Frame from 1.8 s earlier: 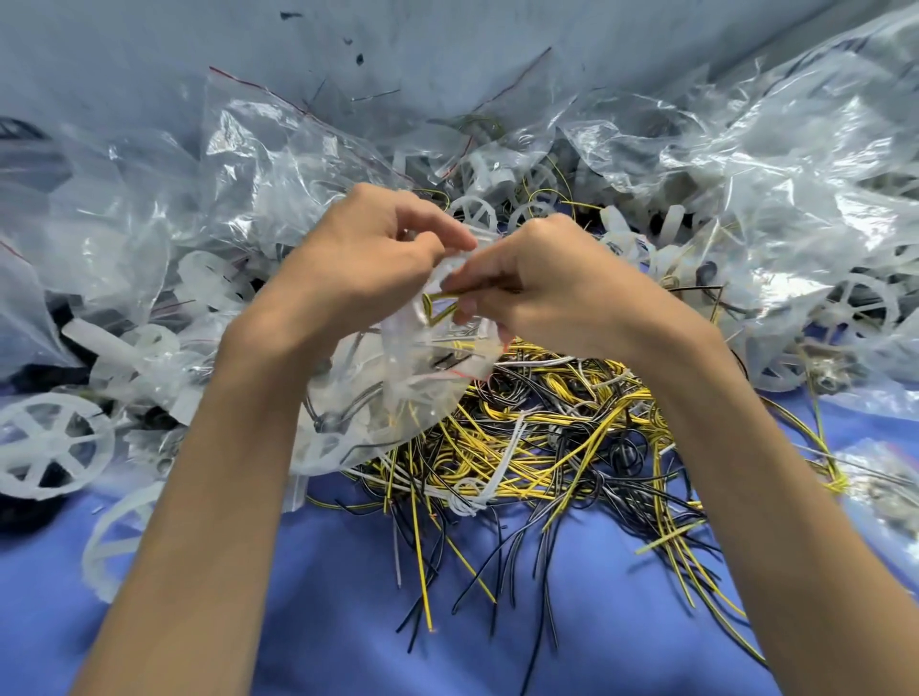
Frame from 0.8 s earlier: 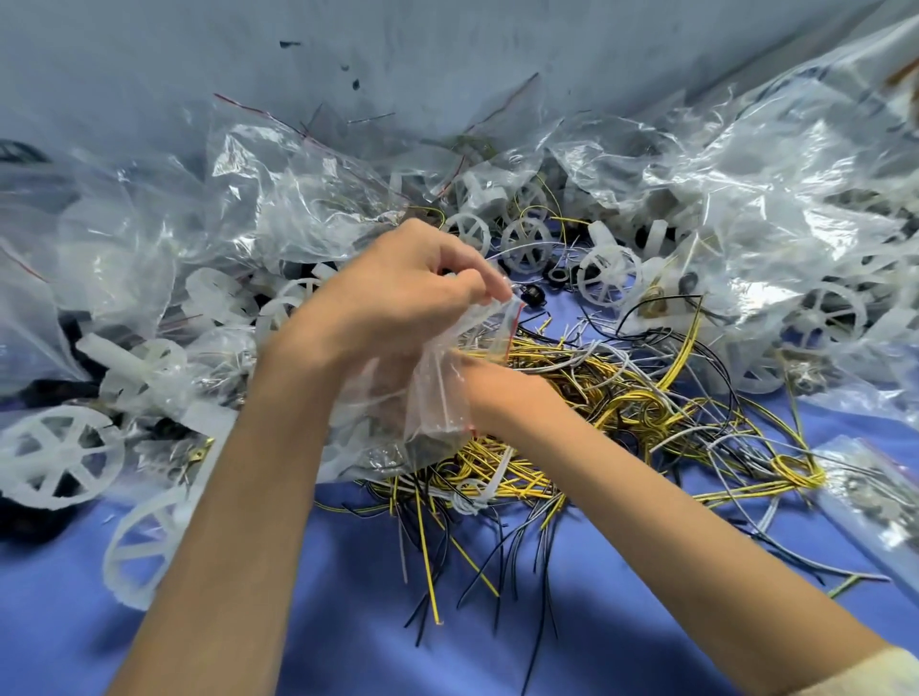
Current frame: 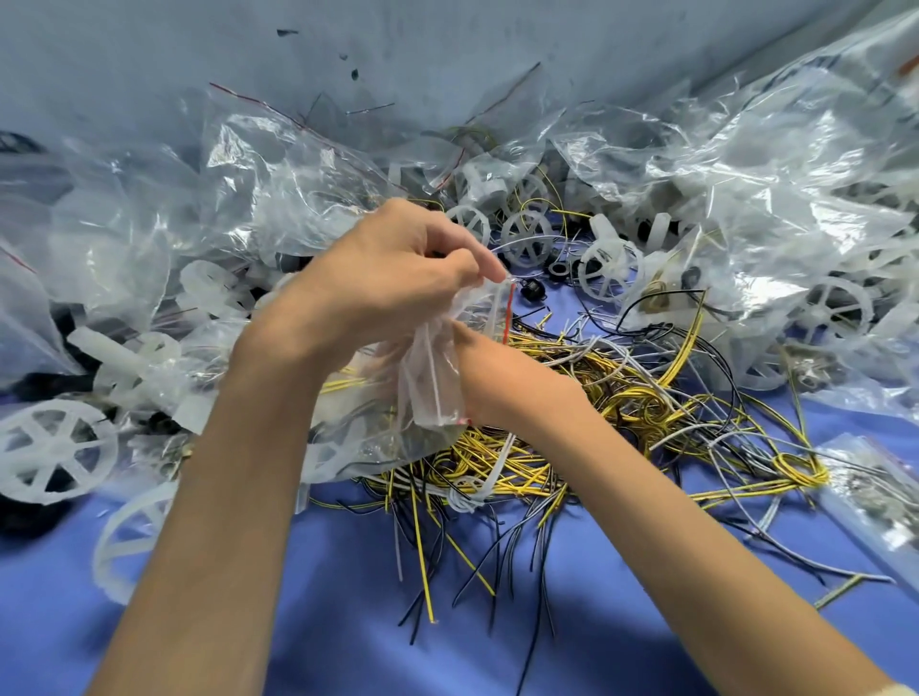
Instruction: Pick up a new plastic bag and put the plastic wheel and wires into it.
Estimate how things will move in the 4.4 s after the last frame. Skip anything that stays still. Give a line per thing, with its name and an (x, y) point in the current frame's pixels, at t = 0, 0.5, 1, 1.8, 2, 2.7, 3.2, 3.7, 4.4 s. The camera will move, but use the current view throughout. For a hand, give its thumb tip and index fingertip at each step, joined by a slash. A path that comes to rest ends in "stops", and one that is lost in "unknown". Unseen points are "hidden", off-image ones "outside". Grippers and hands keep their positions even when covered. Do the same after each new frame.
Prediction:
clear red-striped zip bag with white wheels: (385, 395) (383, 392) (380, 388) (391, 363) (398, 354) (419, 340) (427, 277) (420, 358) (453, 408)
small bunch of yellow wires: (342, 383) (351, 375) (352, 374) (367, 353) (384, 333) (433, 330) (439, 263) hidden hidden
left hand: (475, 268)/(520, 283) (448, 258)/(506, 268) (445, 248)/(498, 254) (447, 215)/(483, 205) (458, 217)/(470, 175) (421, 317)/(385, 317) (430, 296)/(380, 298) (490, 354)/(455, 333) (503, 348)/(485, 367)
right hand: (428, 381)/(397, 331) (441, 338)/(426, 355) (413, 348)/(418, 347) (386, 331)/(448, 361) (446, 262)/(429, 296) (535, 265)/(497, 280) (536, 280)/(504, 293) (563, 301)/(538, 336) (540, 317)/(520, 346)

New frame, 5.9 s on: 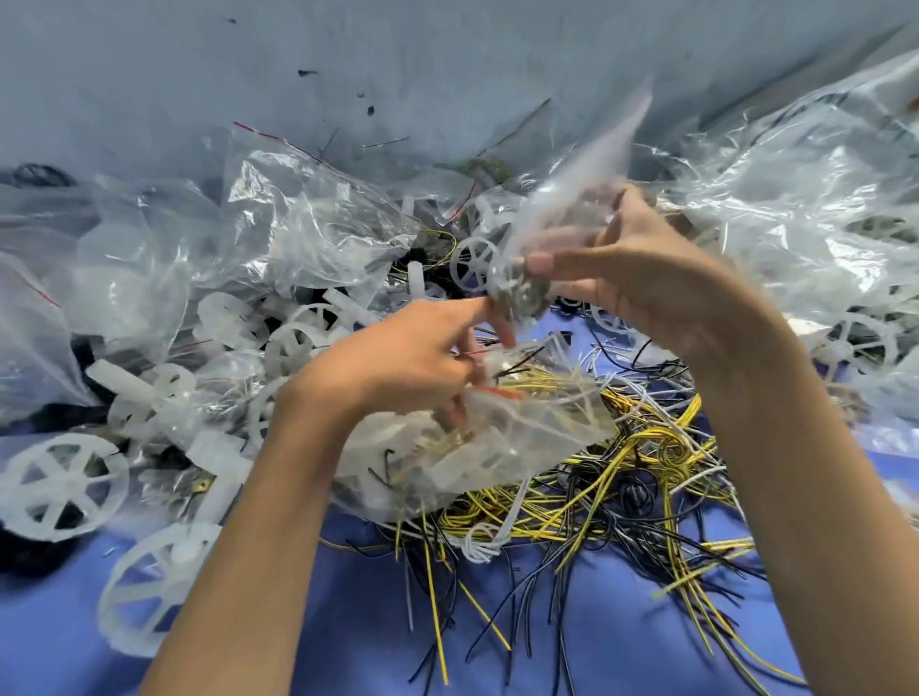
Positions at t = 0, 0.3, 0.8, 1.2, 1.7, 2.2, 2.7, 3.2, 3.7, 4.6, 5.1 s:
clear red-striped zip bag with white wheels: (467, 438) (461, 436) (460, 432) (450, 433) (433, 433) (431, 428) (402, 405) (415, 417) (428, 402) (444, 402) (451, 382)
small bunch of yellow wires: hidden (469, 430) (446, 427) (437, 418) (430, 433) (438, 442) (425, 423) (426, 423) (443, 429) (461, 420) (471, 415)
small zip bag of metal parts: (560, 222) (503, 249) (479, 219) (548, 262) (525, 305) (478, 322) (452, 288) (482, 333) (468, 334) (430, 403) (421, 402)
left hand: (479, 360)/(515, 344) (457, 337)/(499, 354) (553, 319)/(523, 332) (478, 293)/(490, 307) (509, 305)/(519, 291) (493, 290)/(502, 281) (448, 246)/(463, 233) (459, 277)/(483, 263) (488, 244)/(504, 237) (535, 237)/(533, 245) (492, 207)/(503, 212)
right hand: (535, 266)/(552, 199) (492, 258)/(516, 296) (479, 263)/(495, 221) (546, 303)/(544, 274) (504, 352)/(491, 301) (460, 377)/(448, 337) (417, 312)/(408, 301) (447, 352)/(447, 345) (453, 370)/(417, 322) (439, 390)/(432, 368) unknown

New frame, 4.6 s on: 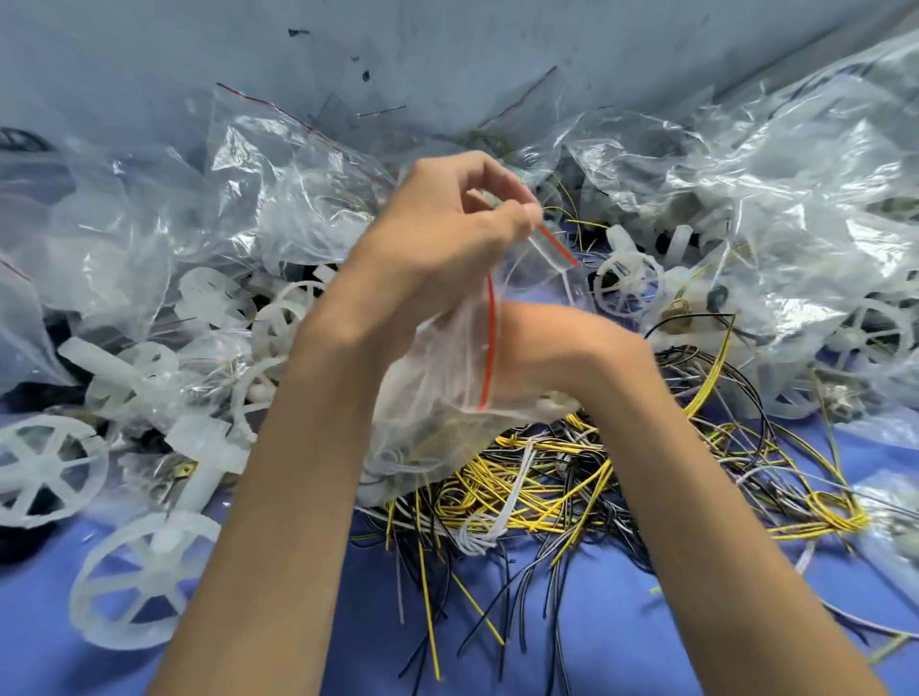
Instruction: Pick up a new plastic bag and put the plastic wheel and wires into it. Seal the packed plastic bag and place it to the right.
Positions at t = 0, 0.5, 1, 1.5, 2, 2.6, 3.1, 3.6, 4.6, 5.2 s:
clear red-striped zip bag with white wheels: (438, 387) (446, 366) (429, 357) (414, 414) (424, 418) (550, 453) (554, 447) (550, 448) stops
small bunch of yellow wires: (456, 407) (467, 402) (465, 389) (480, 367) (490, 369) (506, 369) (520, 369) (515, 370) stops
small zip bag of metal parts: (424, 387) (413, 387) (400, 386) (421, 421) (424, 411) (544, 431) (554, 443) stops
left hand: (540, 209)/(538, 217) (494, 175)/(506, 180) (466, 191)/(456, 158) (430, 343)/(369, 359) (442, 291)/(396, 316) (527, 399)/(481, 352) (463, 302)/(446, 316) (435, 292)/(441, 268) (448, 303)/(444, 318) (484, 287)/(479, 303)

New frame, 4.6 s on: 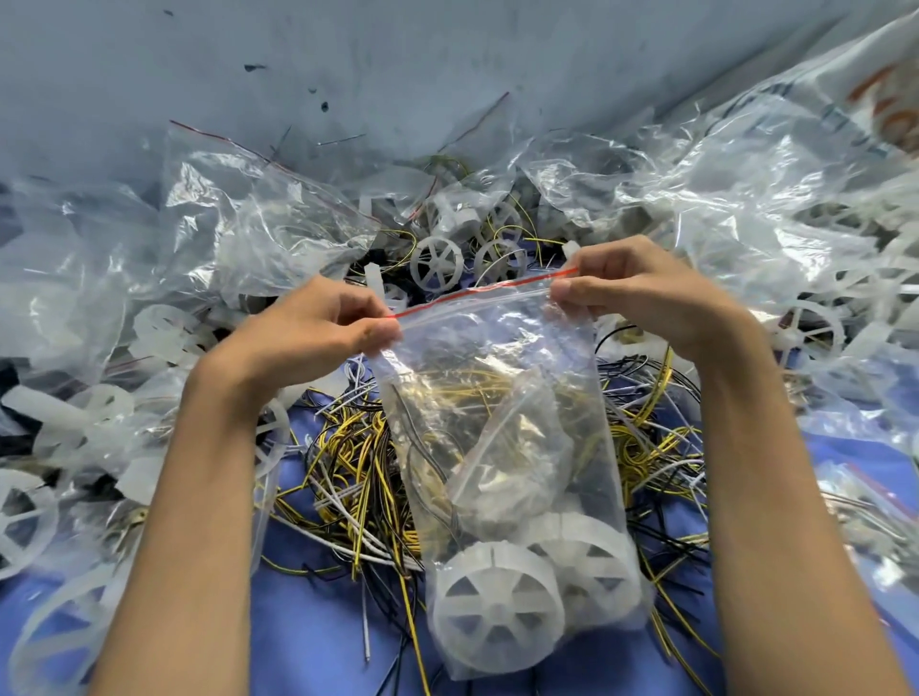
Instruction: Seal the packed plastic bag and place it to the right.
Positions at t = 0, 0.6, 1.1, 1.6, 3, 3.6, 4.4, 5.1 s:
clear red-striped zip bag with white wheels: (510, 466) (505, 470) (503, 474) (502, 479) (494, 484) stops
small bunch of yellow wires: (467, 390) (467, 391) (460, 391) (457, 391) (450, 394) stops
left hand: (402, 328)/(400, 343) (435, 311)/(432, 327) (430, 318)/(426, 336) (449, 325)/(443, 336) (457, 311)/(458, 312) (428, 337)/(437, 325) (397, 357)/(404, 349) (382, 355)/(379, 355)
right hand: (547, 292)/(545, 305) (526, 295)/(520, 303) (515, 299)/(512, 309) (504, 309)/(513, 322) (468, 303)/(465, 306) (494, 303)/(489, 297) (530, 306)/(542, 311) (526, 305)/(537, 324)

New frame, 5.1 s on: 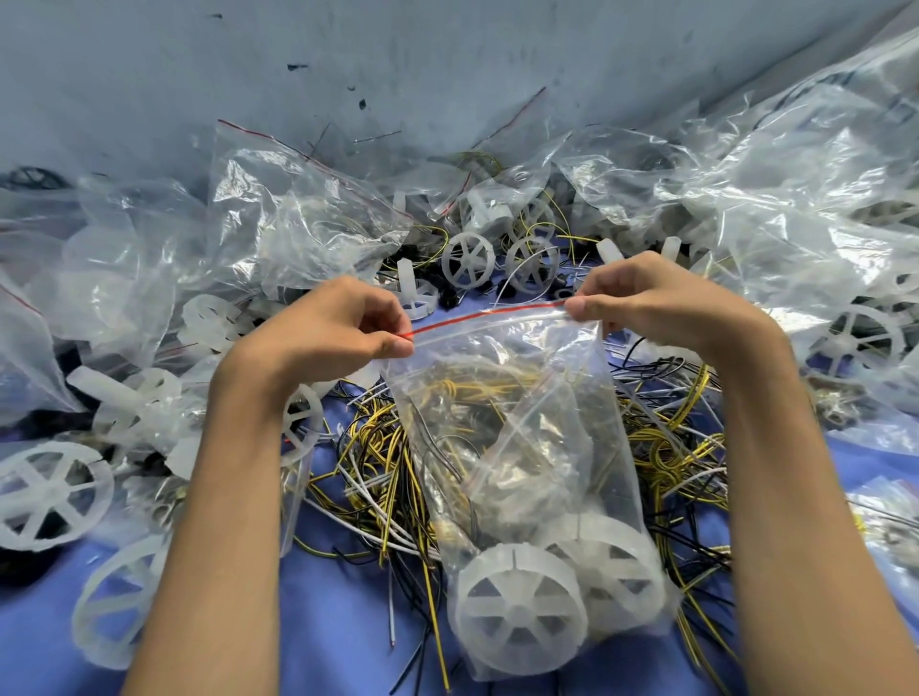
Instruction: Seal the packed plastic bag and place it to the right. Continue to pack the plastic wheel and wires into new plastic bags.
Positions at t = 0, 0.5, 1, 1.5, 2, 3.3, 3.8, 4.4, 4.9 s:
clear red-striped zip bag with white wheels: (524, 481) (524, 472) (527, 475) (703, 327) hidden (795, 243) stops
empty clear plastic bag: (115, 276) (115, 276) (115, 276) (115, 276) (115, 276) (115, 276) (115, 276) (141, 248) (520, 189)
left hand: (414, 349)/(411, 348) (417, 337)/(412, 342) (413, 330)/(410, 328) (460, 285)/(463, 263) unknown
right hand: (559, 302)/(570, 322) (567, 282)/(582, 308) (526, 364)/(613, 233) (676, 307)/(726, 395) unknown

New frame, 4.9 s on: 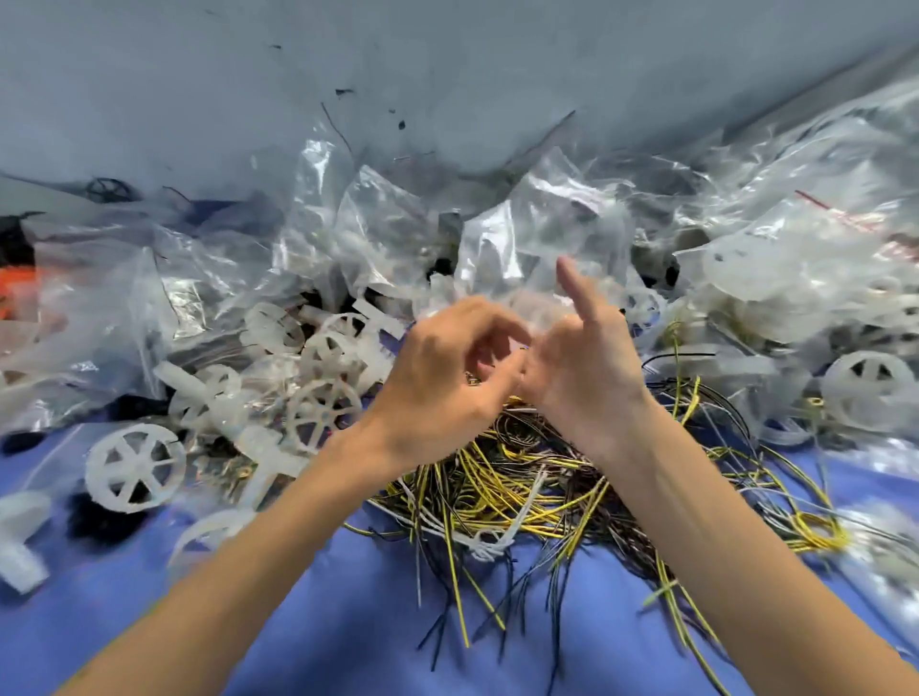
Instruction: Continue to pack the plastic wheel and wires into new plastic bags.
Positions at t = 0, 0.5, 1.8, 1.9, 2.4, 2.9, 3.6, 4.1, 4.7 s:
empty clear plastic bag: (543, 244) (586, 292) (628, 344) (641, 323) (592, 345) (617, 355) (616, 374) (612, 365) (588, 367)
left hand: (516, 352)/(526, 340) (506, 289)/(513, 298) (528, 327)/(591, 240) (511, 305)/(599, 214) (484, 319)/(543, 284) (502, 339)/(574, 263) (523, 342)/(567, 257) (517, 349)/(551, 270) (513, 360)/(552, 290)
right hand: (550, 263)/(480, 293) (528, 352)/(538, 296) (594, 302)/(560, 278) (593, 276)/(564, 249) (581, 317)/(570, 313) (592, 331)/(610, 276) (578, 310)/(612, 238) (555, 317)/(559, 335) (491, 394)/(498, 345)

